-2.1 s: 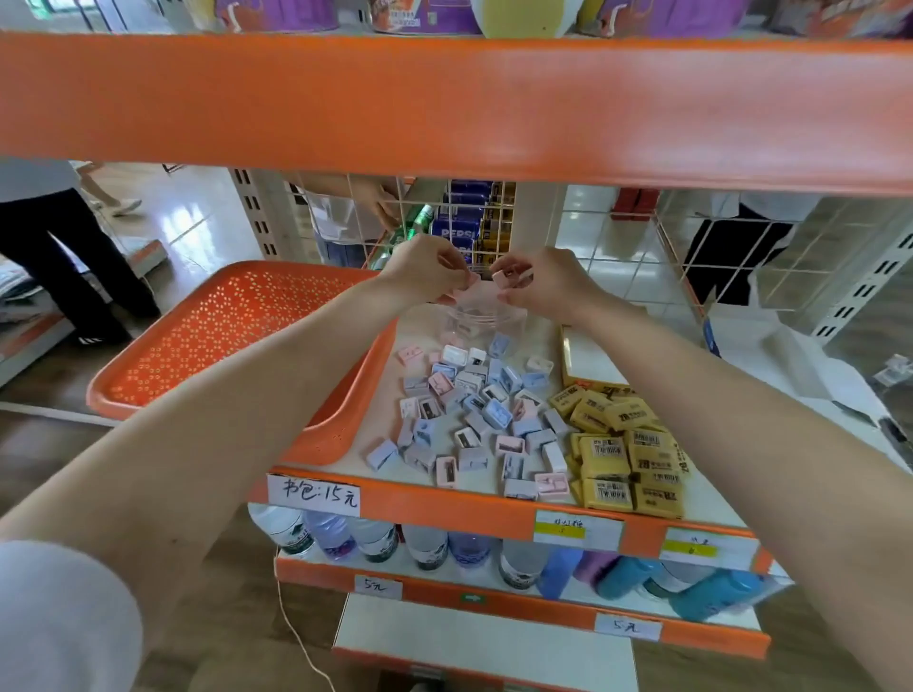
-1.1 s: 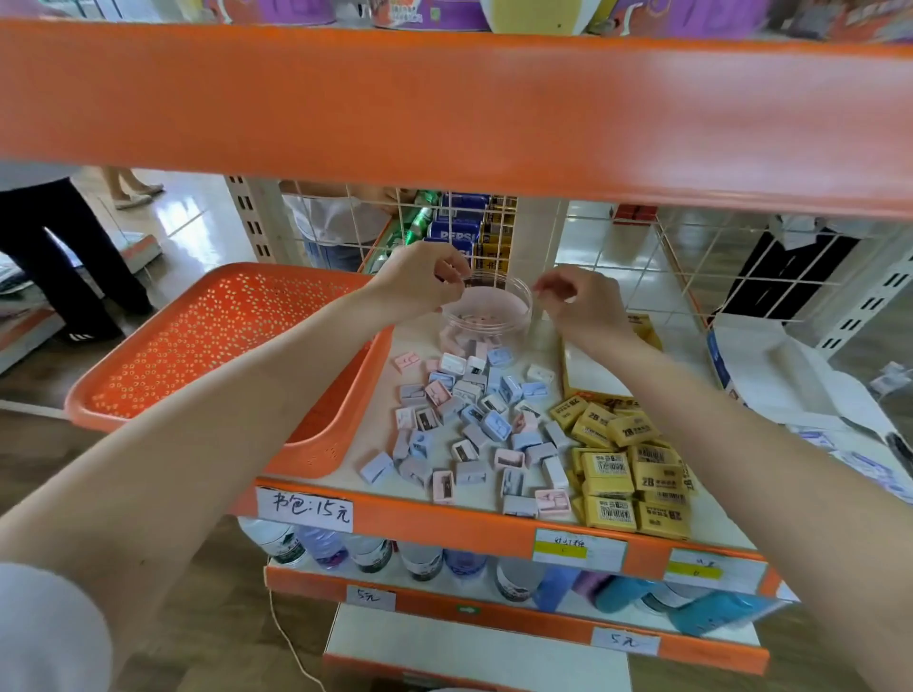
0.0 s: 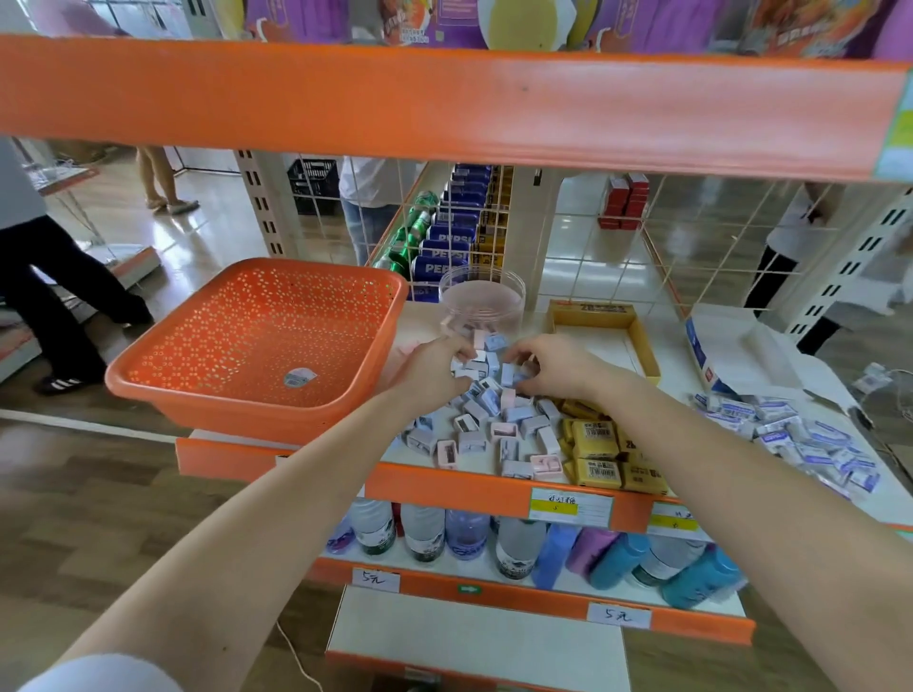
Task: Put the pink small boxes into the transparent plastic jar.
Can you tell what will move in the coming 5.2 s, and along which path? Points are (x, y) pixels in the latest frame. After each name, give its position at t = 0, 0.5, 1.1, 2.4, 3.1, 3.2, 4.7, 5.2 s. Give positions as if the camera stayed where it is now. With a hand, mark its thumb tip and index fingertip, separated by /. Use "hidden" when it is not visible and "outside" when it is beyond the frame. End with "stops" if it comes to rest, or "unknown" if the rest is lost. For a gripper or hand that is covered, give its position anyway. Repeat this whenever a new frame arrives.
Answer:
few small white and pink boxes: hidden (452, 369) (452, 366) (481, 344) (476, 273) (483, 276) hidden hidden
few small pale blue boxes: hidden (502, 376) (514, 373) (528, 361) (518, 275) (518, 278) hidden hidden
left hand: (465, 377)/(470, 351) (463, 384)/(458, 348) (456, 378)/(455, 350) (481, 343)/(485, 319) (479, 271)/(473, 268) (482, 272)/(478, 268) (459, 376)/(467, 362) (458, 400)/(456, 368)
right hand: (511, 386)/(503, 354) (509, 389)/(482, 374) (511, 392)/(498, 368) (516, 380)/(505, 370) (505, 292)/(498, 272) (506, 295)/(498, 271) (475, 375)/(468, 354) (490, 373)/(474, 354)

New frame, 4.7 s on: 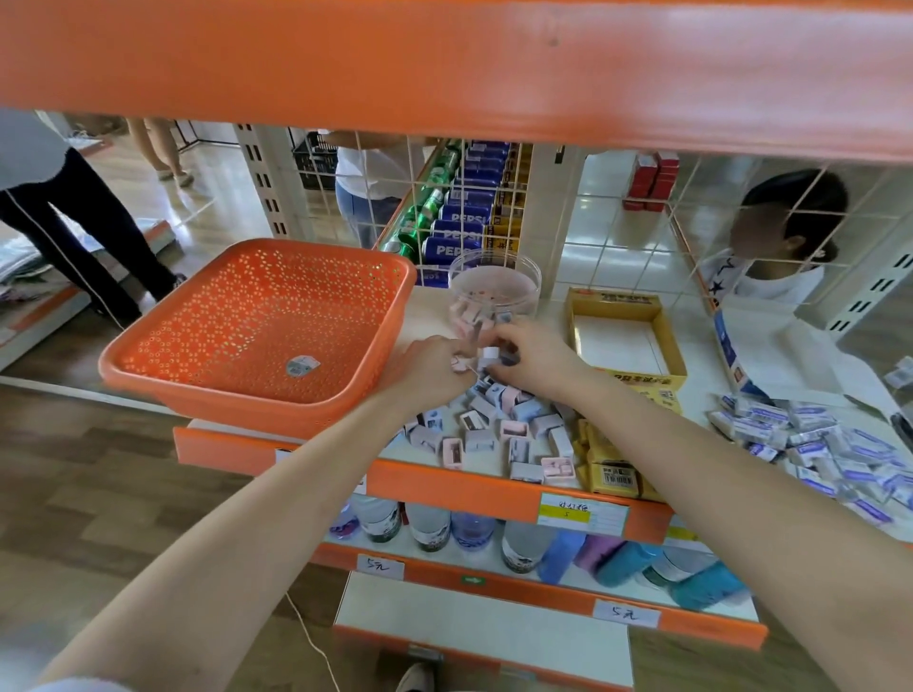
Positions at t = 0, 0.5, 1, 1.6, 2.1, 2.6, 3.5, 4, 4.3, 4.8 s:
pile of small pink and blue boxes: (492, 421) (492, 421) (492, 421) (492, 421) (492, 421) (492, 421) (492, 421) (488, 440) (494, 439) (506, 428)
few small pink boxes: (462, 364) (461, 374) (464, 359) (477, 322) (477, 256) hidden hidden hidden hidden hidden
few small pale blue boxes: (489, 355) (504, 357) (517, 345) (512, 327) (529, 256) hidden hidden hidden hidden hidden
left hand: (468, 369)/(476, 354) (466, 394)/(465, 359) (467, 376)/(463, 352) (485, 331)/(472, 314) (479, 272)/(472, 247) (470, 271)/(465, 249) (463, 348)/(467, 320) (441, 423)/(432, 371) (442, 409)/(437, 365) (466, 379)/(469, 349)
right hand: (485, 369)/(478, 345) (501, 367)/(484, 346) (512, 358)/(502, 339) (514, 340)/(498, 317) (518, 260)/(528, 242) (519, 269)/(515, 258) (504, 337)/(488, 335) (470, 381)/(458, 365) (494, 374)/(481, 358) (546, 473)/(494, 370)

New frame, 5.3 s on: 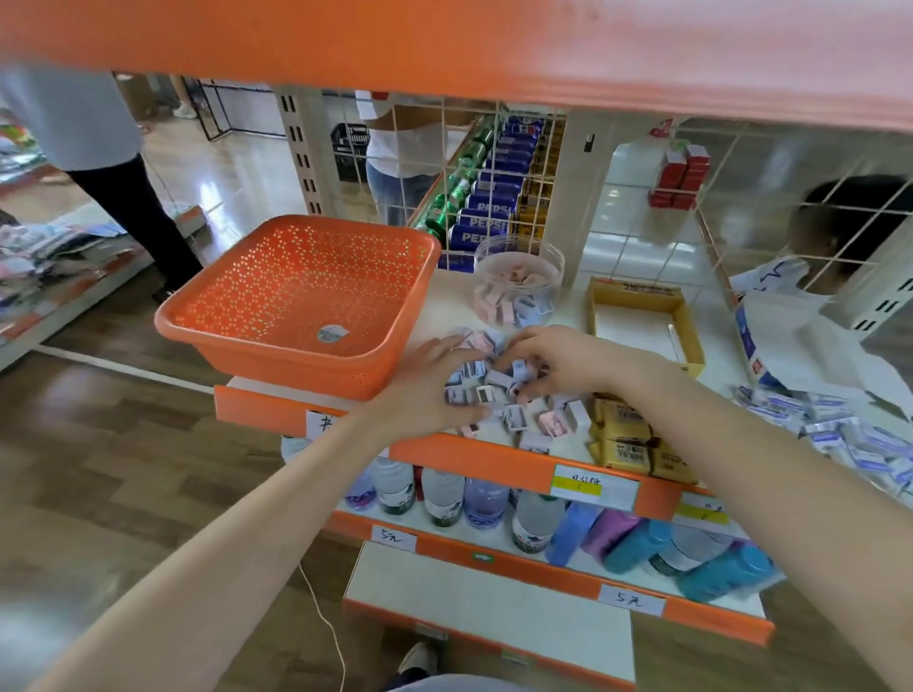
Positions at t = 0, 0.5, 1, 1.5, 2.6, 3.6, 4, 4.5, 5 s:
pile of small pink and blue boxes: (496, 388) (500, 380) (498, 367) (482, 356) (491, 347) (490, 344) (502, 337) stops
handful of small pink and blue boxes: hidden hidden hidden hidden (475, 377) (478, 381) (482, 383) (482, 384) (499, 299)
handful of small pale boxes: hidden hidden hidden hidden (536, 373) (538, 373) (530, 378) (537, 377) (543, 283)
left hand: (488, 407)/(486, 349) (490, 394)/(480, 348) (487, 378)/(478, 340) (537, 440)/(552, 416) (484, 391)/(481, 356) (488, 385)/(492, 355) (490, 394)/(491, 355) (493, 394)/(495, 365) (507, 309)/(506, 273)
right hand: (513, 398)/(489, 362) (513, 392)/(501, 357) (524, 426)/(497, 407) (518, 373)/(495, 349) (526, 389)/(511, 364) (529, 389)/(515, 363) (522, 399)/(510, 368) (526, 395)/(514, 364) (537, 298)/(535, 270)

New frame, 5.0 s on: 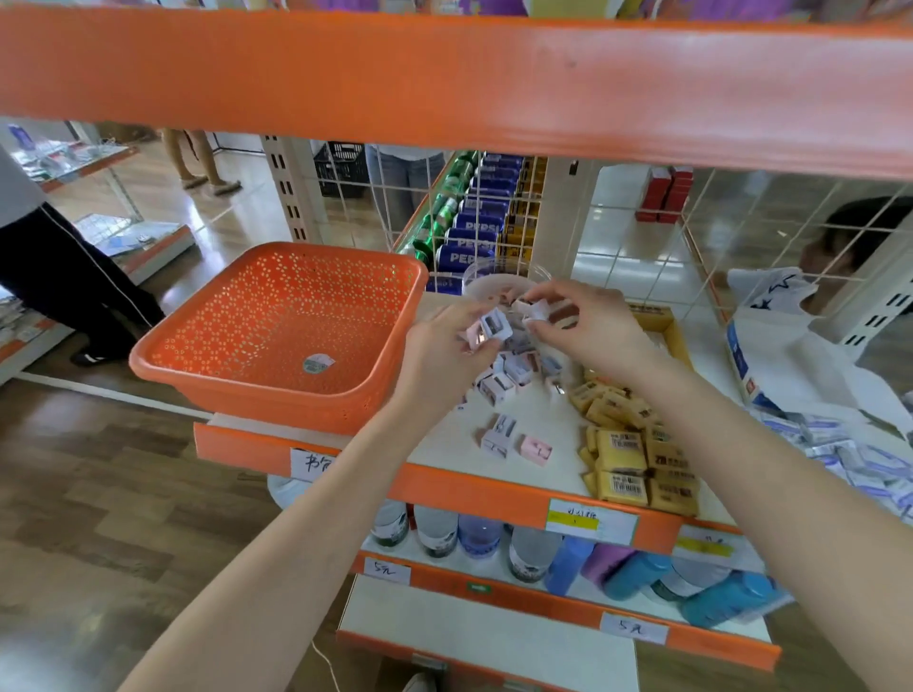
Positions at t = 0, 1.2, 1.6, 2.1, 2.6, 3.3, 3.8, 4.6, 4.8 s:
pile of small pink and blue boxes: (506, 374) (505, 371) (492, 368) (491, 406) (485, 413) (476, 422) (476, 416) (475, 382) (475, 382)
handful of small pink and blue boxes: hidden hidden hidden hidden hidden (452, 421) (452, 414) (438, 399) (436, 398)
handful of small pale boxes: hidden hidden hidden hidden hidden (520, 403) (518, 406) (487, 418) (487, 423)
left hand: (495, 338)/(492, 302) (477, 352)/(470, 319) (474, 362)/(463, 334) (470, 391)/(468, 366) (461, 424)/(457, 381) (466, 436)/(470, 388) (464, 428)/(468, 388) (456, 406)/(460, 386) (455, 403)/(457, 384)
right hand: (525, 326)/(522, 298) (539, 349)/(533, 335) (502, 381)/(500, 345) (506, 407)/(497, 370) (521, 403)/(506, 372) (490, 428)/(472, 387) (497, 427)/(483, 387) (481, 442)/(470, 396) (484, 444)/(464, 406)

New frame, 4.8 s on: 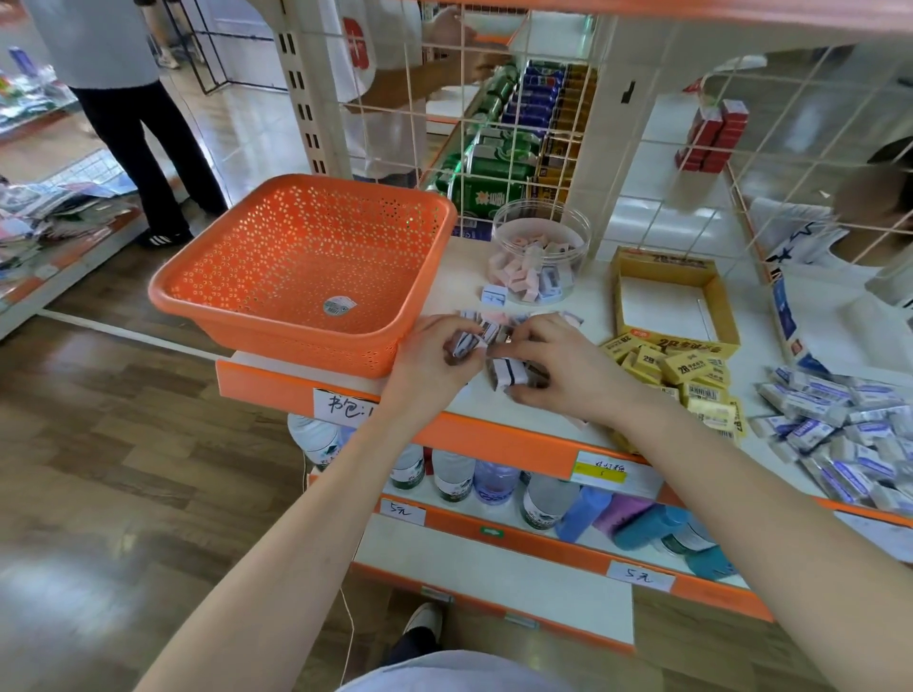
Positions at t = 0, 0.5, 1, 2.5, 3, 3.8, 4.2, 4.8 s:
pile of small pink and blue boxes: (502, 324) (502, 324) (502, 324) (502, 324) (502, 324) (532, 350) (532, 358) (518, 352)
left hand: (482, 350)/(485, 331) (479, 347)/(482, 329) (483, 355)/(486, 335) (510, 236)/(520, 193) (511, 309)/(503, 273) (487, 352)/(484, 308) (470, 396)/(484, 326) (495, 366)/(498, 324)
right hand: (510, 393)/(490, 354) (506, 388)/(487, 355) (517, 378)/(501, 351) (577, 216)/(575, 198) (558, 308)/(544, 294) (559, 332)/(549, 302) (572, 399)/(534, 320) (609, 329)/(567, 297)

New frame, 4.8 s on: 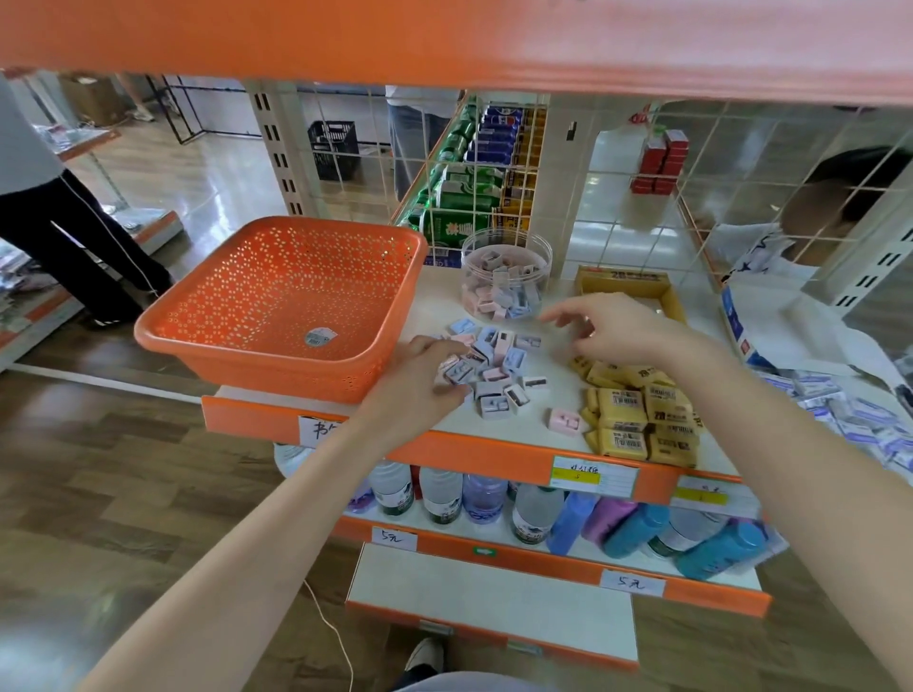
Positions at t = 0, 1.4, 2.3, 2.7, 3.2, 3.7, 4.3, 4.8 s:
handful of small blue boxes: (459, 371) (461, 393) (461, 388) (475, 344) (491, 264) hidden hidden hidden
small pale blue box: hidden (521, 371) (523, 370) (525, 355) (541, 256) hidden hidden hidden
left hand: (470, 382)/(471, 343) (475, 405)/(472, 370) (474, 399)/(472, 359) (480, 363)/(477, 335) (500, 273)/(490, 251) (482, 253)/(481, 236) (472, 342)/(471, 328) (479, 362)/(485, 337)
right hand: (573, 341)/(534, 315) (522, 384)/(511, 363) (520, 386)/(512, 361) (520, 366)/(512, 347) (536, 260)/(530, 246) (535, 245)/(529, 235) (490, 388)/(473, 329) (508, 396)/(489, 343)

